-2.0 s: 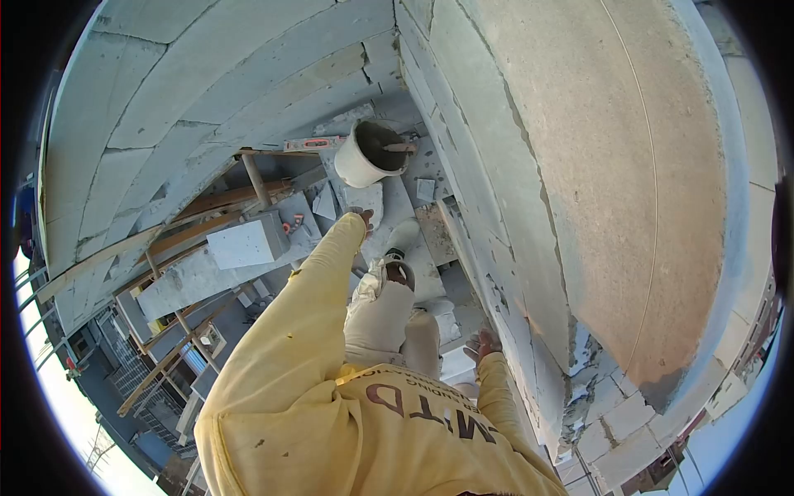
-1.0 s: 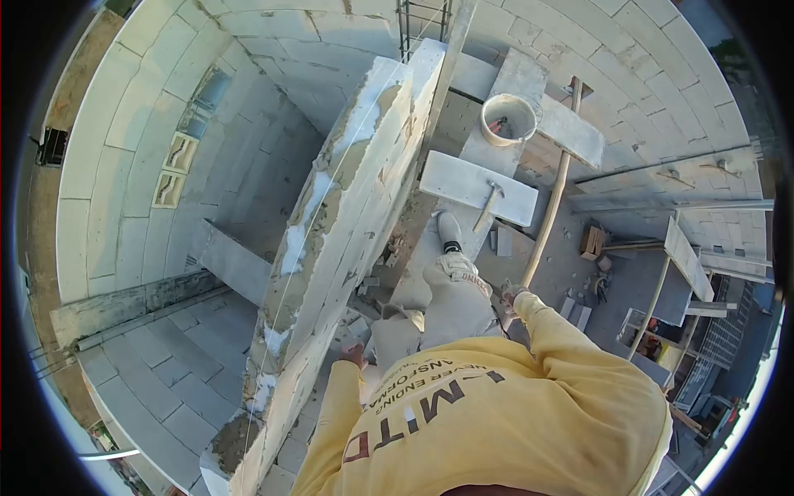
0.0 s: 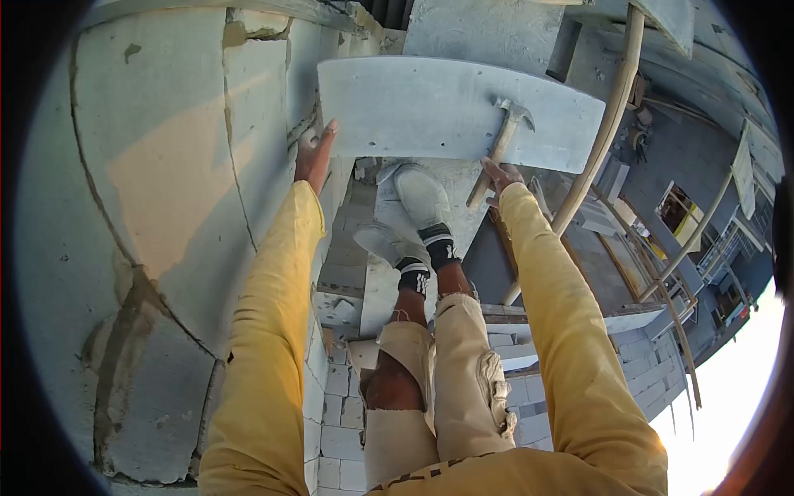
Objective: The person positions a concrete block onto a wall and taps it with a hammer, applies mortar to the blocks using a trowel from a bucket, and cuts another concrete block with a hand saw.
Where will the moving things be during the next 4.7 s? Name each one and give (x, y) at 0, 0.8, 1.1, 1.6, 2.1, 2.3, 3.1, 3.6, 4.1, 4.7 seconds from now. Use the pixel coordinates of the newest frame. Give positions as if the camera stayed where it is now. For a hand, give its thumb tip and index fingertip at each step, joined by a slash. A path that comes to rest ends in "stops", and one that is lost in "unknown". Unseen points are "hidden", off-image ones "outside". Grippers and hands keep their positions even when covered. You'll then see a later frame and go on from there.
large light-grey concrete block: (457, 112) (455, 119) (459, 244) (490, 435) (482, 477) outside hidden outside outside outside
claw hammer with wooden handle: (500, 146) (607, 147) (616, 198) (641, 433) (678, 492) hidden hidden hidden hidden hidden
left hand: (334, 125)/(315, 134) (340, 98)/(348, 105) (328, 283)/(318, 262) unknown
right hand: (483, 162)/(492, 170) (604, 137)/(595, 141) (607, 194)/(599, 191) (650, 411)/(637, 393) (691, 476)/(689, 448) unknown

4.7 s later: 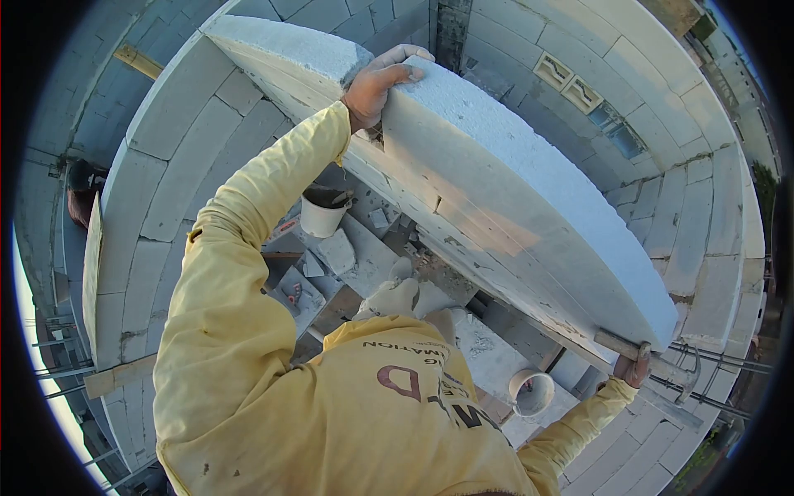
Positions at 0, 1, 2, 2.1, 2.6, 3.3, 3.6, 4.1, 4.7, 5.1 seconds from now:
large light-grey concrete block: (527, 198) (553, 213) (533, 214) (527, 208) (494, 218) (498, 202) (503, 197) (500, 208) (504, 216) (502, 222)
claw hammer with wooden handle: (648, 362) (637, 367) (637, 365) (636, 367) (629, 395) (640, 359) (649, 349) (647, 349) (694, 399) (658, 360)
left hand: (414, 74)/(429, 62) (421, 132)/(446, 63) (384, 127)/(414, 62) (377, 121)/(409, 60) (378, 118)/(418, 63) (383, 115)/(418, 74) (389, 121)/(415, 73) (376, 113)/(417, 72) (370, 106)/(420, 68) (368, 106)/(419, 67)
right hand: (646, 350)/(651, 330) (638, 362)/(641, 341) (634, 357)/(638, 339) (634, 357)/(639, 339) (644, 377)/(647, 362) (653, 345)/(645, 336) (659, 334)/(653, 327) (658, 336)/(649, 327) (677, 410)/(678, 411) (645, 390)/(663, 384)

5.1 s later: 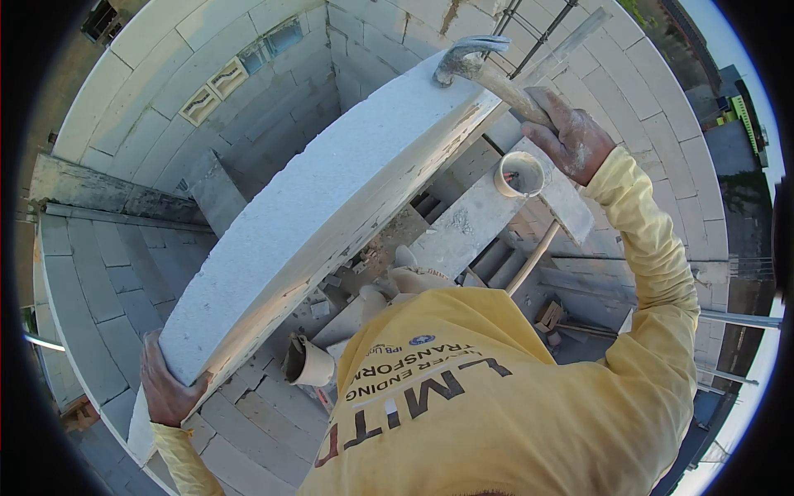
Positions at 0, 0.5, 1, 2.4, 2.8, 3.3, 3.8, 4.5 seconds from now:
large light-grey concrete block: (325, 211) (322, 209) (303, 210) (314, 213) stops
claw hammer with wooden handle: (502, 87) (508, 34) (437, 61) (206, 295) outside (596, 100) (547, 143) (524, 137)
left hand: (197, 378)/(160, 330) (198, 379)/(154, 331) (198, 382)/(158, 342) (149, 338)/(158, 346) (154, 342)/(154, 343) (142, 335)/(152, 347) (138, 333)/(154, 351) (139, 333)/(155, 360)
right hand: (537, 114)/(538, 82) (515, 99)/(505, 63) (469, 108)/(465, 90) (244, 274)/(233, 247) outside/(357, 10) (599, 102)/(581, 103) (548, 142)/(536, 148) (524, 131)/(517, 142)

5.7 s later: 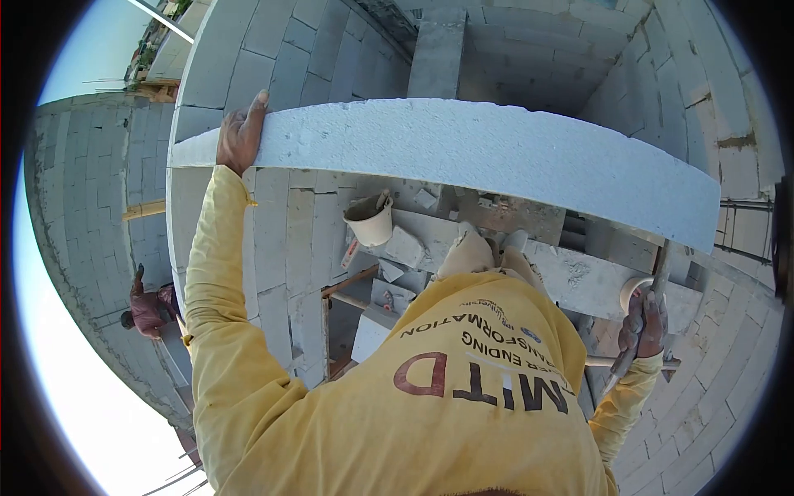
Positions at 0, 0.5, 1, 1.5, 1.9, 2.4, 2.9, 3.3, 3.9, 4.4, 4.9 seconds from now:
claw hammer with wooden handle: (645, 310) (638, 318) (641, 315) (657, 319) (645, 324) (667, 320) (693, 383) hidden hidden outside (666, 384)
left hand: (263, 96)/(262, 114) (263, 100)/(262, 114) (262, 118)/(265, 99) (263, 117)/(268, 99) (260, 118)/(263, 97) (270, 87)/(280, 93) (479, 228)/(553, 121) (467, 194)/(539, 115) (461, 192)/(531, 110) (459, 191)/(532, 110) (459, 190)/(531, 103)
right hand: (653, 293)/(644, 294) (653, 292)/(643, 292) (660, 291)/(651, 289) (678, 300)/(667, 299) (660, 291)/(650, 294) (666, 320)/(655, 321) (673, 392)/(667, 379) unknown

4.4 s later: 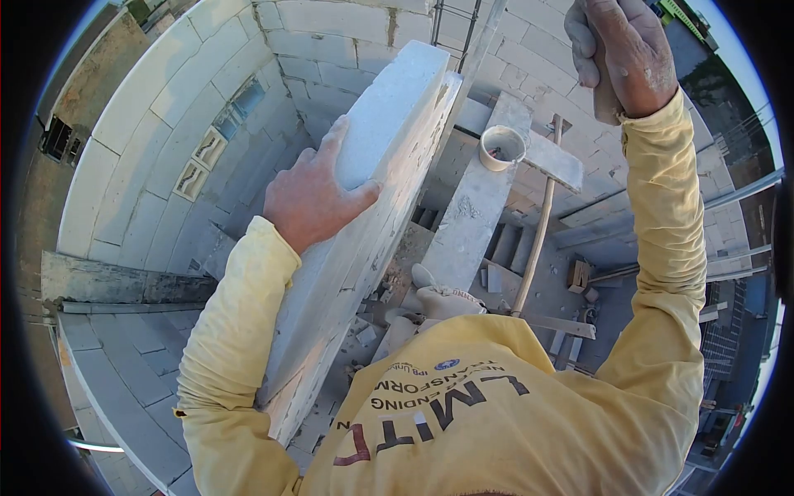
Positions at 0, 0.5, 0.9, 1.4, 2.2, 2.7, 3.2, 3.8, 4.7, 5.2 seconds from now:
claw hammer with wooden handle: (608, 50) (480, 47) (590, 41) (475, 80) (535, 95) (481, 81) (248, 113) (175, 192) (532, 62) (475, 106)
left hand: (368, 189)/(335, 126) (367, 189)/(331, 125) (366, 192)/(335, 126) (363, 187)/(334, 122) (364, 195)/(330, 130) (276, 391)/(211, 336) (280, 403)/(219, 374) (278, 403)/(220, 374) (283, 389)/(212, 349) (281, 389)/(221, 362)
right hand: outside/(582, 0) (513, 94)/(523, 94) (584, 51)/(565, 59) (487, 97)/(502, 100) (525, 107)/(523, 120) (488, 98)/(481, 100) (308, 119)/(295, 118) (247, 232)/(247, 213) (531, 52)/(519, 61) (471, 105)/(472, 118)

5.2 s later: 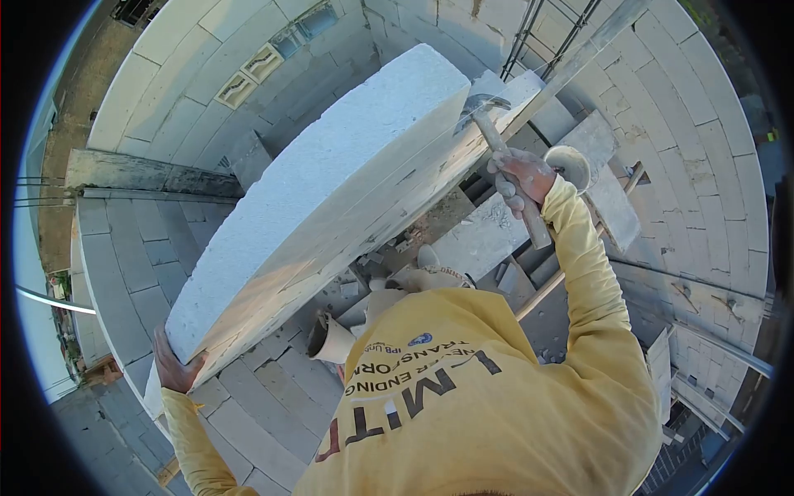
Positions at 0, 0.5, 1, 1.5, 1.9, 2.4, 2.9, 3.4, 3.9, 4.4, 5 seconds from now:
claw hammer with wooden handle: (502, 159) (503, 156) (587, 151) (190, 251) (163, 309) (192, 304) (154, 363) (198, 359) (358, 325) (394, 302) (364, 303)
left hand: (203, 357)/(167, 322) (207, 355)/(165, 322) (205, 355)/(165, 322) (203, 354)/(164, 323) (204, 355)/(164, 325) (196, 363)/(161, 325) (161, 349)/(164, 329) (158, 346)/(169, 333) (149, 426)/(142, 411) (307, 392)/(319, 389) (317, 348)/(331, 359)
right hand: (496, 156)/(493, 171) (499, 152)/(493, 166) (591, 141)/(572, 140) (213, 296)/(230, 244) (201, 355)/(221, 328) (217, 340)/(242, 321) (181, 385)/(195, 353) (209, 386)/(226, 360) (361, 338)/(371, 325) (399, 314)/(403, 299) (370, 307)/(364, 297)

